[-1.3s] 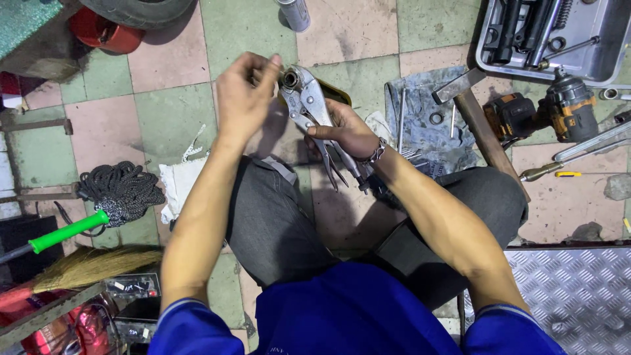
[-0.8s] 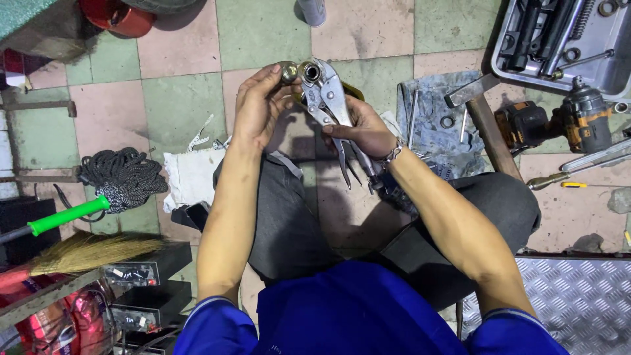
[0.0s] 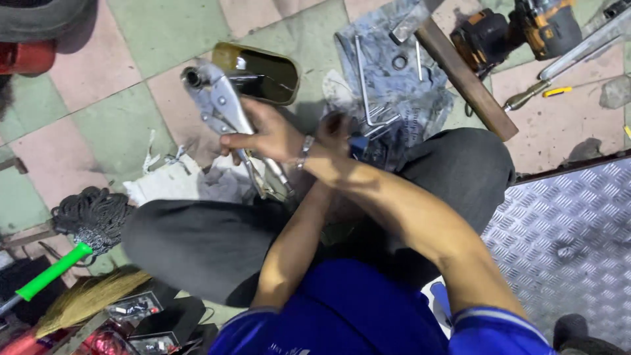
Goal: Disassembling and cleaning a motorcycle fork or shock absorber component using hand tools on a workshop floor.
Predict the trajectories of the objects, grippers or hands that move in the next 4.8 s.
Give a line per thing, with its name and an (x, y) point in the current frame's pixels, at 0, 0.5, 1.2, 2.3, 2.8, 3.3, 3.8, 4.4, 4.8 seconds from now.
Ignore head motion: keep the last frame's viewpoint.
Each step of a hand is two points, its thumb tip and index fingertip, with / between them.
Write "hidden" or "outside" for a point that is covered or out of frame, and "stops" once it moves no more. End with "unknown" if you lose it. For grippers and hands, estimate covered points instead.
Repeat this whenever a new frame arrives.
silver locking pliers: (227, 113) (231, 131) (251, 133) (250, 128) (247, 128) (246, 129) stops
chrome fork tube: (197, 78) (221, 90) (235, 97) (239, 85) stops
round metal cap bolt: (337, 68) (391, 73) (391, 73) (391, 73) (391, 73) (391, 73) (374, 70) (350, 64) (310, 66)
hex key set in blue holder: (367, 138) (367, 138) (367, 138) (367, 138) (367, 138) (305, 47) (297, 18) stops
long L-shaped hex key: (362, 81) (362, 81) (362, 81) (352, 74) (363, 101) (342, 54) (307, 21) stops
left hand: (341, 116)/(338, 109) (259, 145)/(271, 129) (296, 164)/(279, 156) (294, 159)/(277, 152) (293, 159)/(275, 151) (291, 159)/(274, 153) (292, 162)/(276, 157) stops
right hand: (225, 140)/(217, 109) (235, 156)/(226, 131) (420, 70)/(428, 59) (355, 114)/(366, 105) (374, 142)/(380, 127) (327, 77)/(344, 77) (364, 59)/(370, 48) (343, 68)/(351, 62) (401, 65)/(426, 50)

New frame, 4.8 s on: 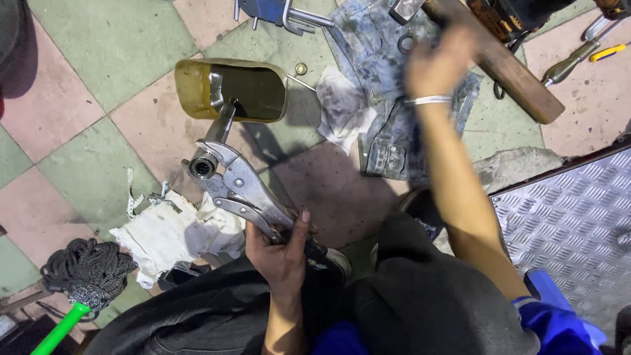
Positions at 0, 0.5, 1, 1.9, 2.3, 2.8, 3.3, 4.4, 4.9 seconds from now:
silver locking pliers: (242, 188) (246, 191) (252, 195) (241, 208) (219, 230) (223, 224) (367, 183) (367, 176) (370, 178)
chrome fork tube: (219, 131) (234, 143) (239, 142) (235, 146) (226, 145) (248, 140) (412, 98) (407, 106) (407, 106)
wooden-handled hammer: (490, 56) (499, 75) (536, 80) (562, 91) stops
dark metal ring: (406, 43) (406, 43) (406, 43) (503, 45) (522, 33) (522, 33) (522, 33) hidden hidden
stained denim rag: (399, 87) (399, 87) (399, 87) (399, 87) (421, 90) (412, 81) (418, 97) stops
left hand: (305, 215)/(285, 210) (309, 217)/(288, 213) (310, 224)/(289, 217) (303, 237)/(279, 226) (296, 258)/(267, 242) (286, 261)/(260, 245) (340, 202)/(352, 184) (323, 190)/(329, 175) (322, 177)/(328, 182)
right hand: (418, 47)/(451, 23) (469, 66)/(502, 47) (515, 67)/(553, 64) (495, 40)/(509, 38) (418, 105)/(443, 73) (400, 112)/(429, 76) (446, 155)/(448, 145) (349, 196)/(350, 164) (329, 206)/(328, 179)

